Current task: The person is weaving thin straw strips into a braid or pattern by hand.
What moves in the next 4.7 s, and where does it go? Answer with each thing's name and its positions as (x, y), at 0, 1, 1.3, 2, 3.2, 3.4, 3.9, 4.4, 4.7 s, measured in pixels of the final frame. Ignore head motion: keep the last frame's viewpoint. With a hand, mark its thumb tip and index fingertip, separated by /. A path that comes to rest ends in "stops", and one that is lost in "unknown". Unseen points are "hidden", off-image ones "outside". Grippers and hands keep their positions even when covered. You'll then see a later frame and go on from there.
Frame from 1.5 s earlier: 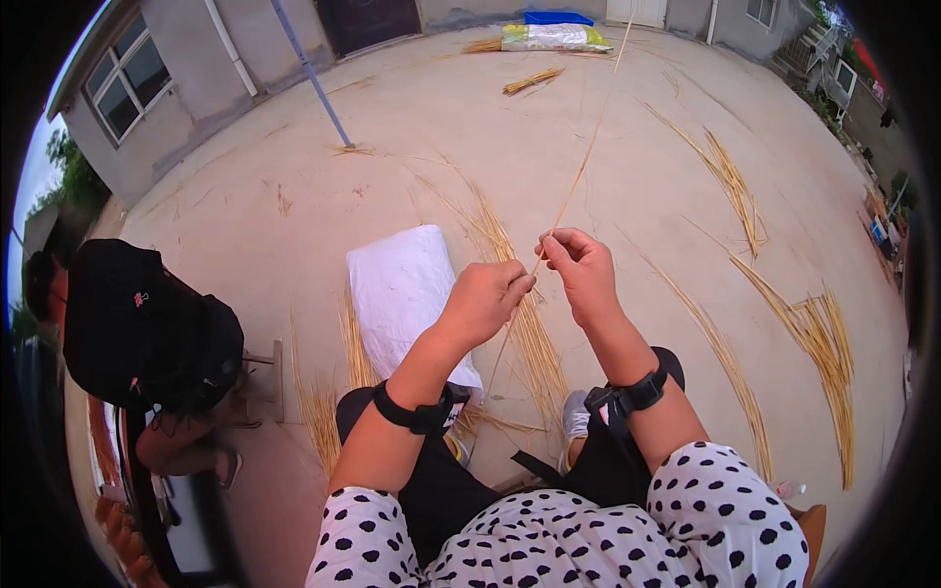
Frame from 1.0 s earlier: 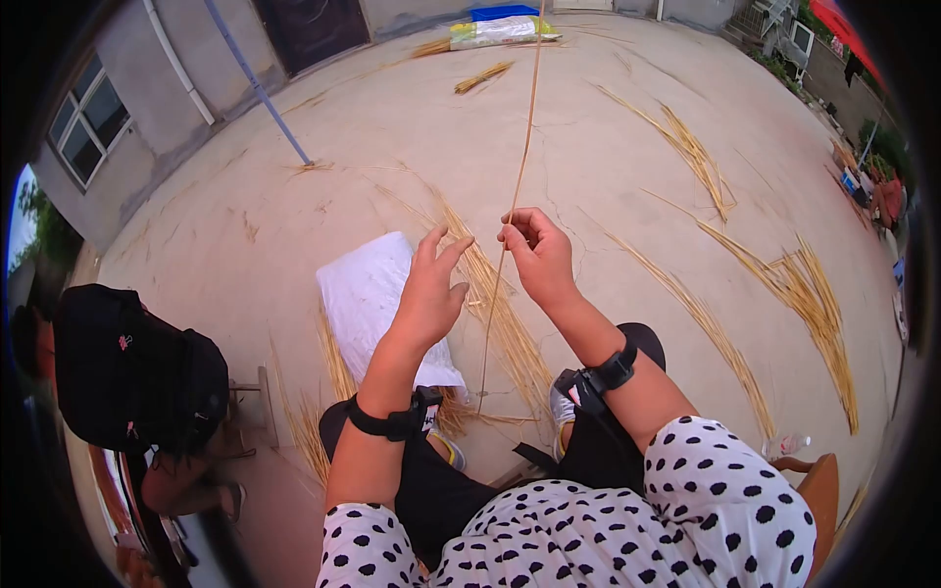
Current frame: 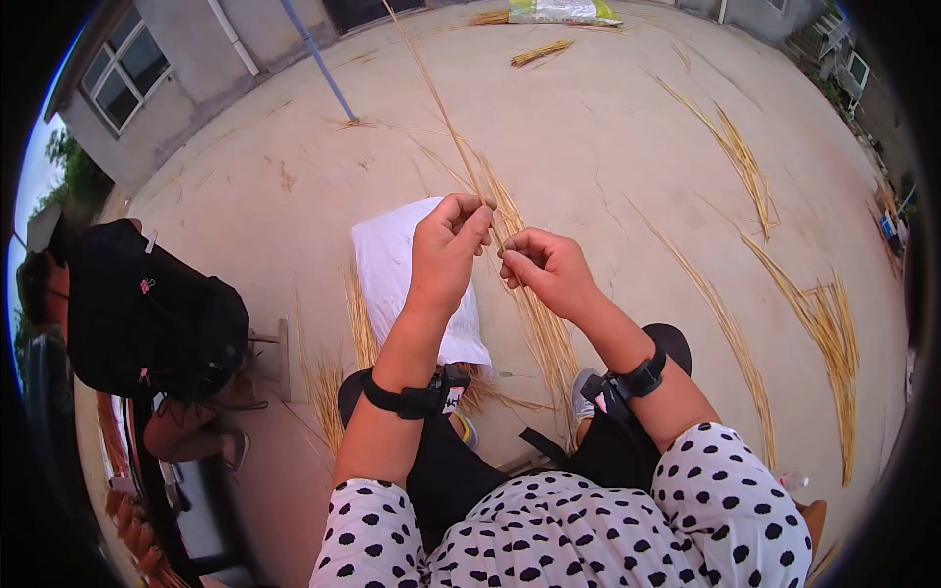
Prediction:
long thin straw strands: (456, 144) (390, 153) (380, 160) (391, 172) (398, 181) (401, 180) (435, 181) (448, 176) (448, 177)
left hand: (488, 210)/(494, 208) (418, 180)/(427, 173) (400, 181)/(408, 176) (410, 192)/(415, 196) (429, 202)/(437, 202) (434, 203)/(442, 201) (472, 212)/(480, 209) (496, 223)/(498, 220) (500, 227)/(501, 223)
right hand: (508, 257)/(503, 258) (496, 276)/(495, 274) (504, 265)/(504, 262) (514, 247)/(516, 248) (511, 254)/(511, 253) (509, 253)/(509, 253) (517, 247)/(522, 243) stops

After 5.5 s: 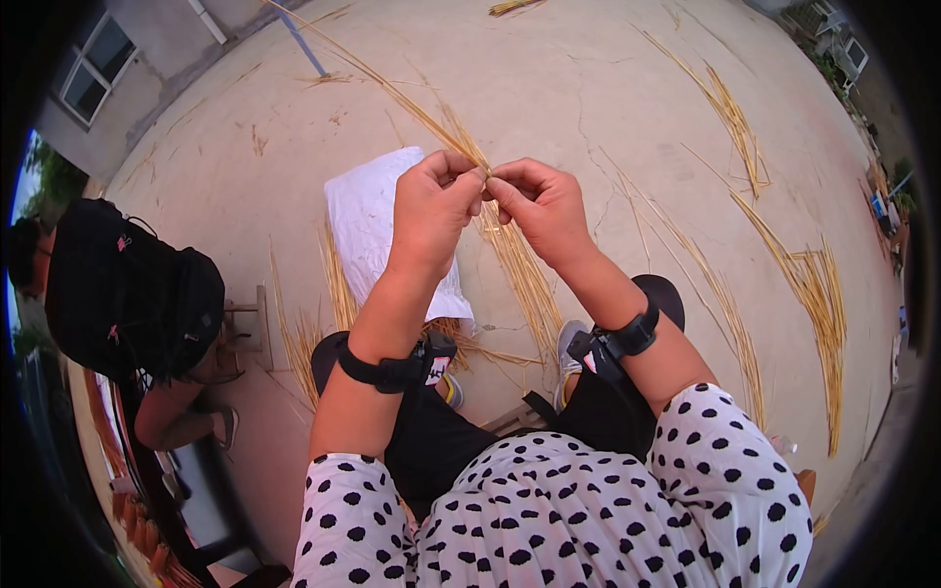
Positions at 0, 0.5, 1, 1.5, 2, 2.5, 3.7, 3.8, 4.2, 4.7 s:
long thin straw strands: (423, 118) (435, 110) (436, 110) (438, 117) (436, 127) (429, 123) (450, 129) (449, 129) (449, 155) (448, 141)
right hand: (490, 185)/(487, 182) (496, 183)/(491, 184) (497, 182)/(494, 185) (494, 189)/(488, 199) (495, 181)/(484, 195) (491, 185)/(482, 184) (504, 182)/(494, 197) (499, 180)/(487, 192) (502, 186)/(495, 204) (497, 181)/(486, 189)

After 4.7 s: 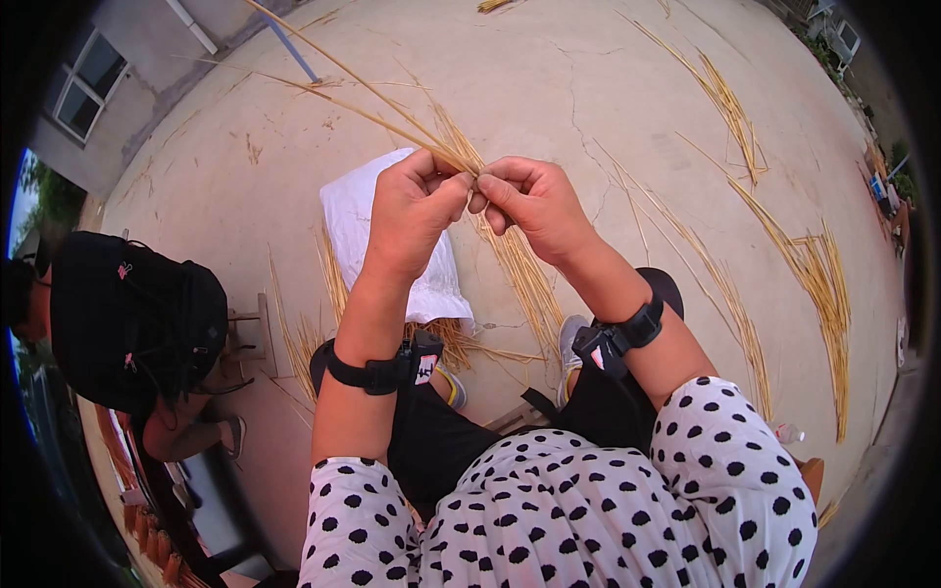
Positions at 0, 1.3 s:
long thin straw strands: (432, 141) (579, 215)
left hand: (467, 175)/(473, 173) (503, 402)/(501, 403)
right hand: (484, 179)/(474, 188) (638, 120)/(629, 115)

